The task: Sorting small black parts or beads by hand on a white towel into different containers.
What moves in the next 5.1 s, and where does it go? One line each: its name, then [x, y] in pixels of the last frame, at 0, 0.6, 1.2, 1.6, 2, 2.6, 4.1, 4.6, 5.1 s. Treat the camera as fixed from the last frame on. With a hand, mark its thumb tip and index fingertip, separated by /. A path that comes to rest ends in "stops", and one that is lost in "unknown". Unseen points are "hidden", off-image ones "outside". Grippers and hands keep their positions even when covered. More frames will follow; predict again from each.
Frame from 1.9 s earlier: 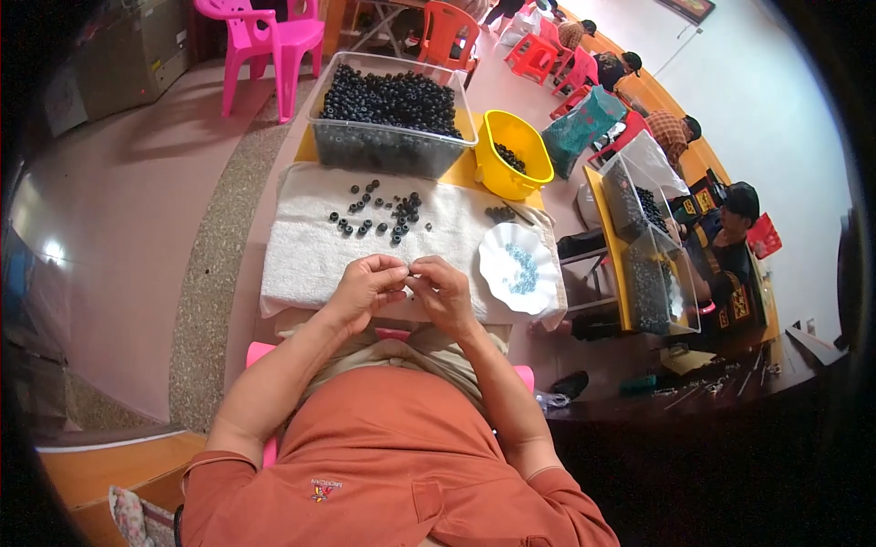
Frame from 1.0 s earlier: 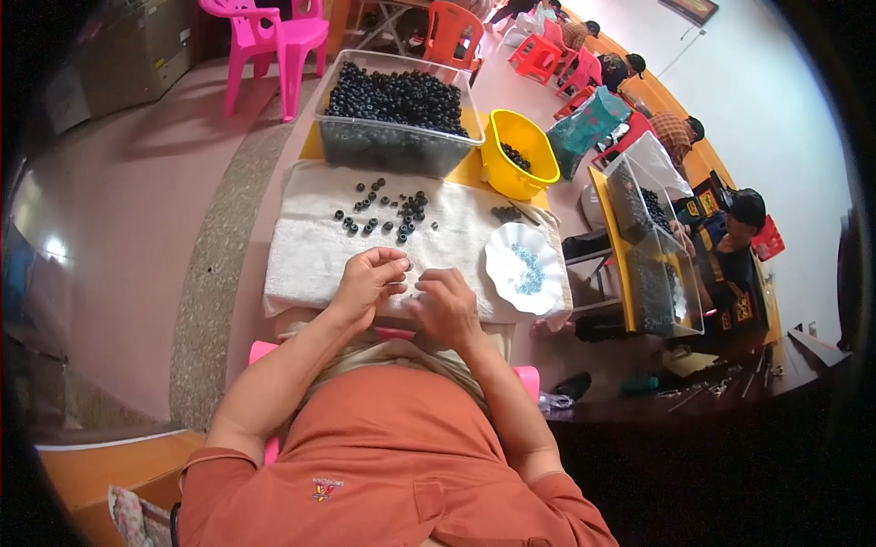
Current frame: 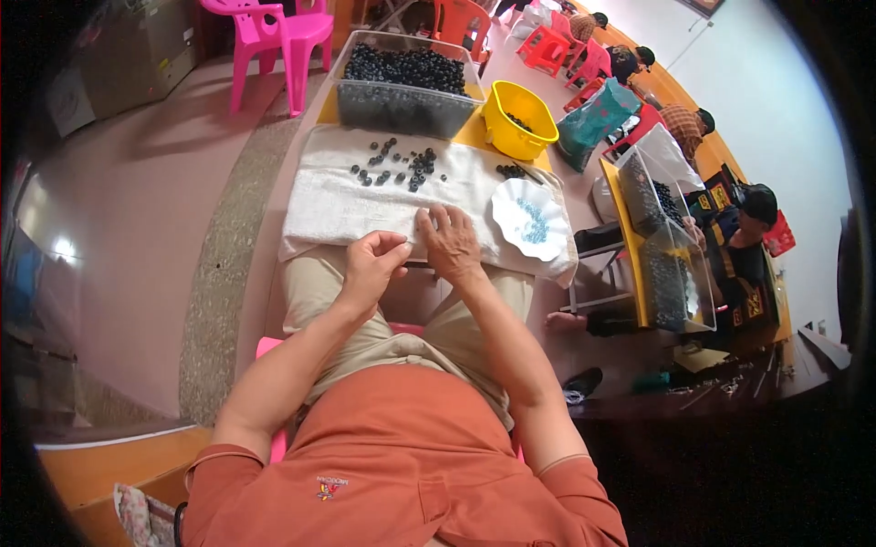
small black plastic part: hidden hidden hidden hidden hidden hidden [423, 301] [419, 302] [404, 291]
left hand: [406, 245]/[404, 242] [398, 268]/[396, 263] [399, 273]/[396, 268] [397, 272]/[394, 267] [396, 271]/[392, 265] [395, 269]/[393, 264] [423, 308]/[419, 302] [420, 312]/[417, 305] [404, 296]/[401, 292]
right hand: [431, 233]/[425, 211] [437, 231]/[425, 210] [436, 231]/[427, 210] [437, 232]/[426, 210] [435, 233]/[427, 212] [437, 233]/[426, 211] [431, 249]/[427, 224] [468, 231]/[455, 232] [461, 226]/[463, 221]

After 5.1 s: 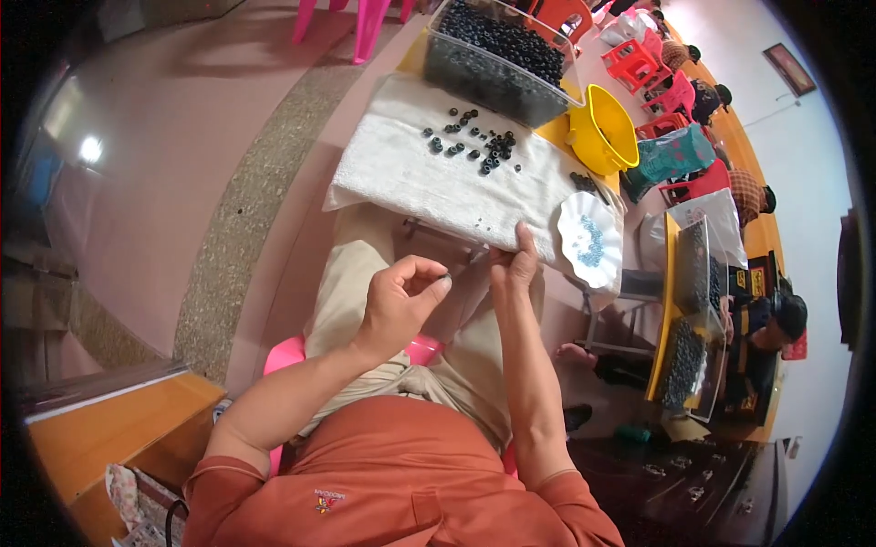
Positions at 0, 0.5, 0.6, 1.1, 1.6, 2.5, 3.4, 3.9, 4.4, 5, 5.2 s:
small black plastic part: [448, 276] [453, 231] [456, 218] [464, 170] [474, 152] [491, 181] [497, 187] [497, 190] [498, 190] [510, 208] [509, 212]
left hand: [447, 282]/[444, 276] [452, 237]/[450, 233] [454, 222]/[453, 219] [464, 172]/[462, 170] [473, 156]/[471, 153] [487, 183]/[488, 180] [493, 190]/[495, 187] [494, 192]/[495, 190] [494, 191]/[496, 191] [504, 199]/[507, 200] [506, 202]/[508, 201]
right hand: [520, 223]/[522, 218] [515, 230]/[518, 224] [515, 232]/[518, 226] [510, 236]/[513, 229] [510, 240]/[506, 233] [514, 246]/[493, 243] [596, 264]/[593, 255] [592, 260]/[587, 263] [595, 247]/[594, 238] [527, 216]/[522, 214] [515, 212]/[513, 208]

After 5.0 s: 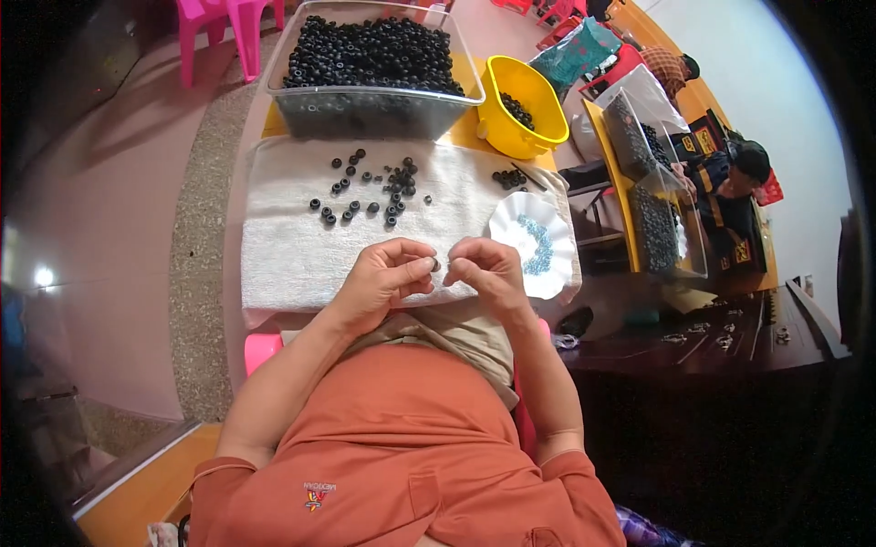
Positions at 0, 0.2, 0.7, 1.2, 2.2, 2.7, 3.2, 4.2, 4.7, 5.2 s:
left hand: [425, 260]/[430, 255] [429, 264]/[431, 257] [428, 262]/[428, 260] [421, 252]/[425, 250] [431, 266]/[432, 260] [441, 277]/[439, 271] [425, 258]/[421, 256] [415, 247]/[409, 245] [414, 246]/[408, 243] unknown
right hand: [456, 262]/[450, 260] [443, 265]/[439, 260] [449, 271]/[448, 263] [446, 274]/[446, 264] [445, 264]/[443, 261] [451, 277]/[449, 276] [441, 276]/[434, 256] [436, 212]/[430, 203] [431, 216]/[420, 206] [438, 217]/[428, 204]

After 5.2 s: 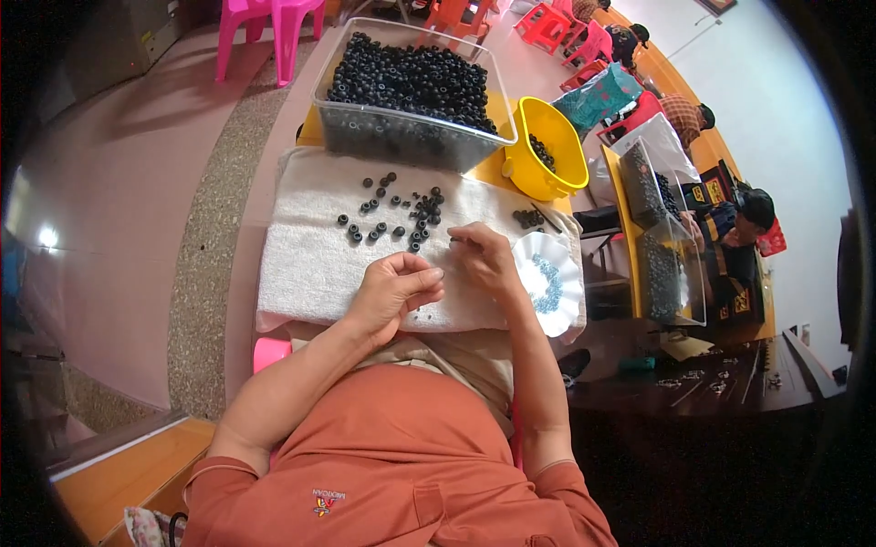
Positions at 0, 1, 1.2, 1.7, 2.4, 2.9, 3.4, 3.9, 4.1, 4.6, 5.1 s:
small dark ring insert: [453, 239] hidden hidden hidden hidden [456, 271] [452, 279] hidden hidden hidden hidden
right hand: [459, 248]/[451, 234] [453, 251]/[454, 247] [457, 254]/[455, 251] [455, 261]/[450, 258] [460, 267]/[452, 262] [459, 275]/[457, 267] [456, 285]/[452, 279] [454, 288]/[450, 279] [452, 285]/[447, 269] [447, 292]/[450, 266] [448, 292]/[454, 270]

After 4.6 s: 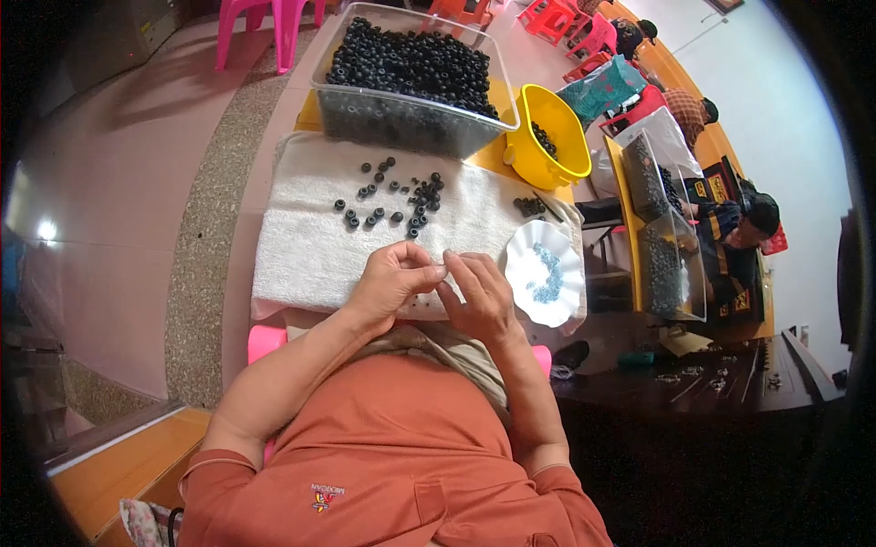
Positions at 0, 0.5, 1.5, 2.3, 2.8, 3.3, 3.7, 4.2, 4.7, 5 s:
small black plastic part: [446, 268] [448, 267] hidden [435, 251] [434, 251] [432, 251] [436, 255] [429, 254] [437, 264] [439, 266]
small dark ring insert: hidden hidden hidden hidden hidden [437, 246] [444, 243] [452, 217] stops
left hand: [437, 270]/[429, 266] [442, 274]/[433, 268] [439, 269]/[436, 262] [428, 250]/[432, 249] [426, 244]/[432, 249] [425, 247]/[429, 247] [431, 251]/[433, 249] [423, 245]/[428, 245] [433, 261]/[432, 258] [436, 264]/[433, 260]
right hand: [445, 279]/[449, 252] [446, 279]/[453, 257] [436, 215]/[439, 199] [434, 265]/[437, 249] [435, 259]/[438, 244] [439, 253]/[435, 248] [451, 240]/[443, 239] [460, 236]/[461, 225] [438, 278]/[441, 262] [504, 285]/[506, 275]

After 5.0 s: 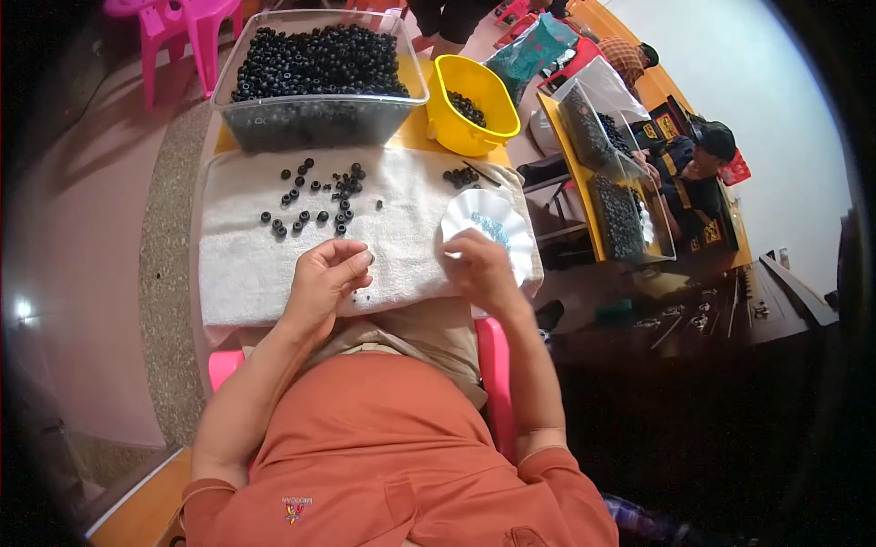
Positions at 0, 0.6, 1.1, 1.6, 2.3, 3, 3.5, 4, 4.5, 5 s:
small black plastic part: [371, 257] [375, 259] [377, 264] [378, 265] [382, 267] [397, 280] [388, 265] [377, 253] [383, 257] hidden
tiny light blue bead: hidden hidden hidden hidden [446, 264] [399, 275] hidden hidden hidden hidden
left hand: [367, 256]/[364, 253] [371, 262]/[368, 258] [374, 264]/[371, 261] [377, 266]/[372, 264] [378, 268]/[375, 265] [390, 279]/[393, 277] [382, 268]/[384, 267] [369, 257]/[368, 254] stops
right hand: [446, 262]/[445, 251] [478, 255]/[478, 254] [479, 252]/[479, 243] [476, 251]/[479, 245] [448, 268]/[445, 262] [406, 284]/[401, 281] [395, 278]/[392, 262] [380, 273]/[376, 249] [386, 268]/[386, 254] [388, 206]/[388, 203]

